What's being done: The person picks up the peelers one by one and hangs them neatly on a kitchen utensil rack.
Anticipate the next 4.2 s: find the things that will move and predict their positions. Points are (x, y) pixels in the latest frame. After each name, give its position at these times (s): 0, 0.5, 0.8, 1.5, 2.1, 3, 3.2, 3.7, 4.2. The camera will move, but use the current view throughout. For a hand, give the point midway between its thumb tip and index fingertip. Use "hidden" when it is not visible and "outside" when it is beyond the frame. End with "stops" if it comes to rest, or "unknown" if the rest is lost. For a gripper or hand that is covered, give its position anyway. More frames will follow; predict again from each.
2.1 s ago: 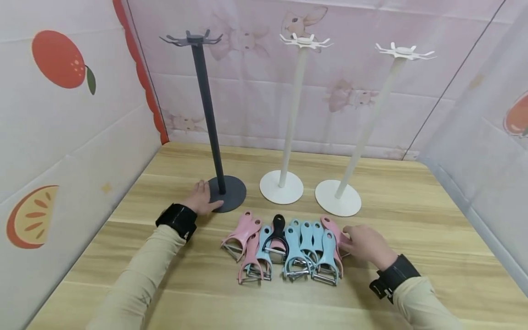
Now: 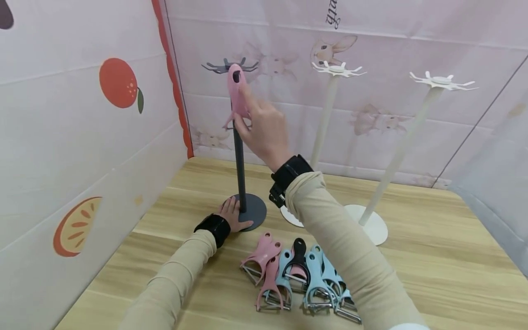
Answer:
light blue peeler: (348, 304) (348, 304) (348, 304) (356, 285) (361, 282) (323, 167) (310, 140) (273, 90) (256, 93)
right hand: (234, 99) (268, 146) (309, 189) (346, 273) (350, 270) (314, 166) (301, 143) (262, 97) (247, 99)

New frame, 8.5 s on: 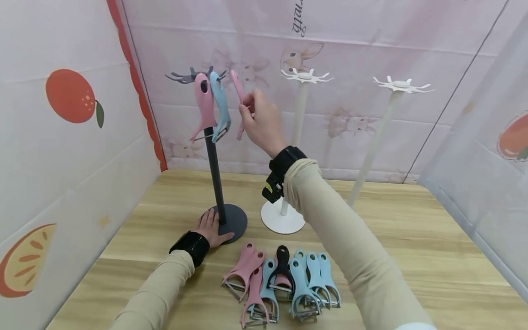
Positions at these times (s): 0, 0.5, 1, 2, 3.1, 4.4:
pink peeler: (241, 101) (227, 93) (227, 105) stops
light blue peeler: (327, 278) (327, 278) (327, 278) (327, 278) (328, 274) (288, 184)
right hand: (238, 104) (225, 95) (235, 122) (305, 241) (322, 265) (280, 178)

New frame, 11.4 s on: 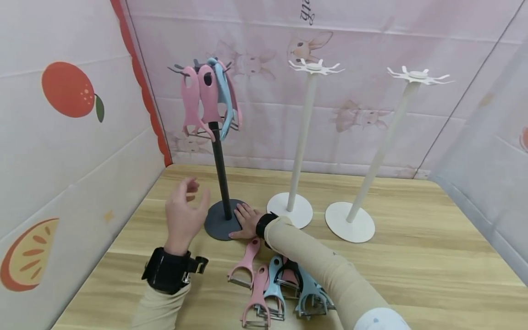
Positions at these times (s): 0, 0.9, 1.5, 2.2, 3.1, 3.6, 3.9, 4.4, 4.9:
light blue peeler: hidden (325, 277) (325, 277) (325, 274) (332, 232) (334, 122) (326, 97) (320, 96) (320, 96)
left hand: (199, 183) (245, 210) (267, 209) (271, 215) unknown
right hand: (228, 221) (270, 219) (311, 255) (322, 278) (332, 239) (335, 139) (328, 112) (330, 121) (318, 184)

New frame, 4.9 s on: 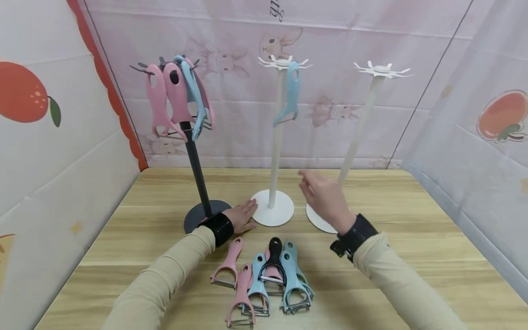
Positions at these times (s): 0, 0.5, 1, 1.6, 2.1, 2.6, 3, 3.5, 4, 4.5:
light blue peeler: (292, 279) (292, 279) (290, 274) (293, 270) (298, 262) (307, 225) (321, 155) (316, 89) (304, 90) (305, 92)
right hand: (295, 179) (284, 241) (280, 267) (287, 268) (295, 257) (300, 215) (314, 144) (309, 79) (299, 85) (304, 130)

